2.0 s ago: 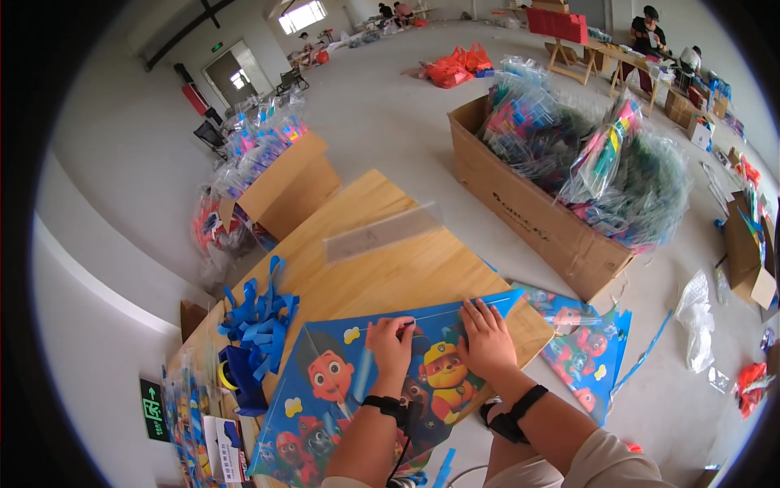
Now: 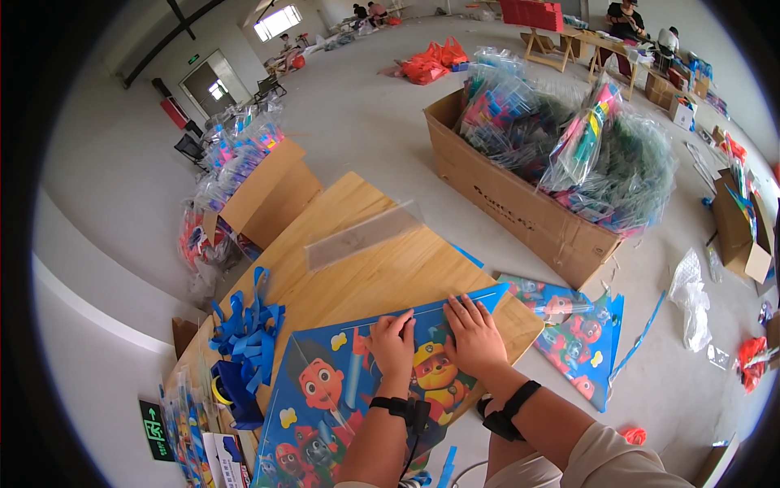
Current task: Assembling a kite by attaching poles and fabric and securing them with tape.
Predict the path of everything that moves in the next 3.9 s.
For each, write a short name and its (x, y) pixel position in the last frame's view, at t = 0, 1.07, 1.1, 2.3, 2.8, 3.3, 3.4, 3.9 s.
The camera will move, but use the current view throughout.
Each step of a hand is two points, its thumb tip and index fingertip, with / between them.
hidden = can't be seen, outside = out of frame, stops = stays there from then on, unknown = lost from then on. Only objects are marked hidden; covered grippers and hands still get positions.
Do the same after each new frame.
left hand: (413, 322)/(411, 314) (415, 321)/(403, 305) (413, 320)/(401, 305) outside outside outside/(268, 486) (267, 482)/(263, 469) (246, 400)/(244, 396)
right hand: (449, 338)/(449, 306) (452, 337)/(449, 300) (452, 337)/(450, 299) (475, 369)/(463, 362) (489, 420)/(475, 420) (492, 404)/(480, 408) (491, 403)/(481, 409) (477, 422)/(466, 423)

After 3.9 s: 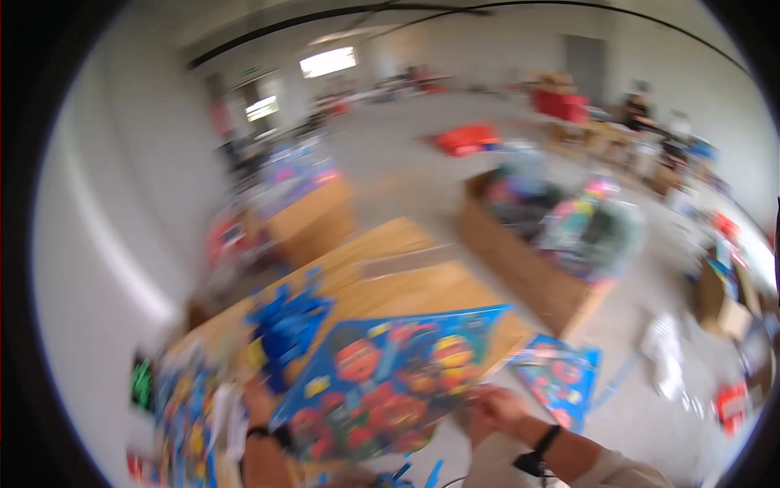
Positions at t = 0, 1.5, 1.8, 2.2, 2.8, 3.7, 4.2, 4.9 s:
long strip of clear tape: hidden hidden hidden hidden hidden (316, 341) (541, 434) (484, 432)
left hand: (265, 376)/(263, 372) (293, 468)/(311, 468) (313, 487)/(326, 486) outside outside outside outside/(371, 482) outside/(345, 484)
right hand: (481, 398)/(472, 400) (465, 390)/(459, 395) (402, 420)/(403, 420) (308, 405)/(314, 406) (286, 365)/(292, 369) (390, 299)/(389, 294) (693, 294)/(689, 283) (613, 356)/(616, 327)

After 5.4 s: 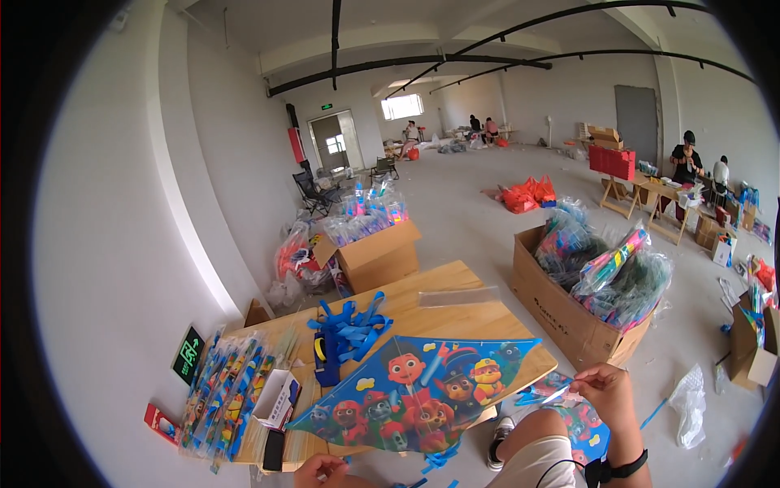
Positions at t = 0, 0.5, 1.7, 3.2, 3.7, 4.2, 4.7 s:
long strip of clear tape: (463, 433) (458, 426) (453, 412) (473, 350) stops
left hand: (344, 466)/(339, 464) (324, 461)/(320, 458) (336, 422)/(337, 424) (404, 346)/(400, 348) (406, 346)/(400, 351) stops
right hand: (577, 385)/(578, 377) (564, 385)/(564, 381) (556, 396)/(559, 394) (537, 348)/(543, 340) stops

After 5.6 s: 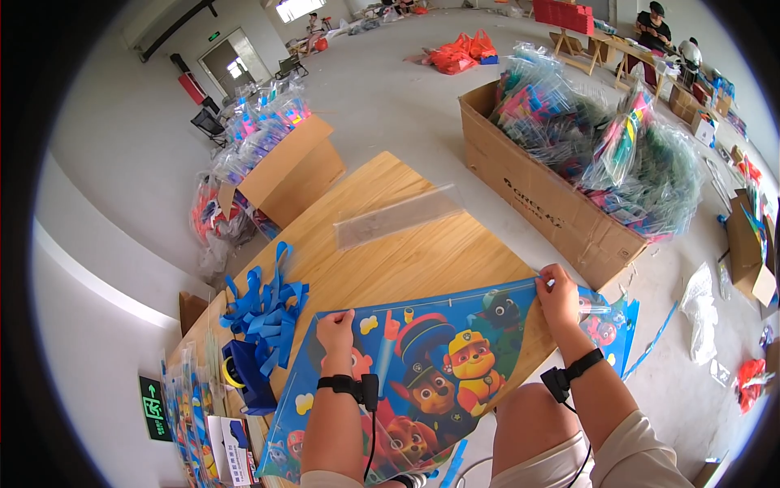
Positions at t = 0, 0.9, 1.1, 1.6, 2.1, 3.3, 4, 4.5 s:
left hand: (351, 310)/(345, 315) (352, 311)/(346, 315) (351, 312)/(341, 313) (354, 319)/(349, 310) (394, 325)/(384, 305) unknown
right hand: (538, 282)/(544, 276) (539, 282)/(543, 263) (541, 282)/(542, 263) (552, 282)/(546, 267) (550, 285)/(546, 279) (469, 316)/(448, 304) (476, 315)/(462, 303) (543, 299)/(529, 291)

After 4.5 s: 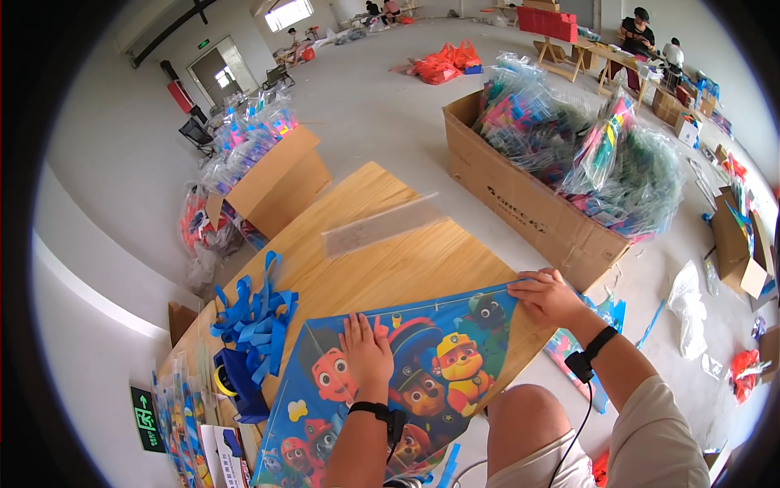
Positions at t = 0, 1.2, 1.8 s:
right hand: (528, 301)/(514, 295) (513, 430)/(512, 435) (499, 435)/(500, 431)

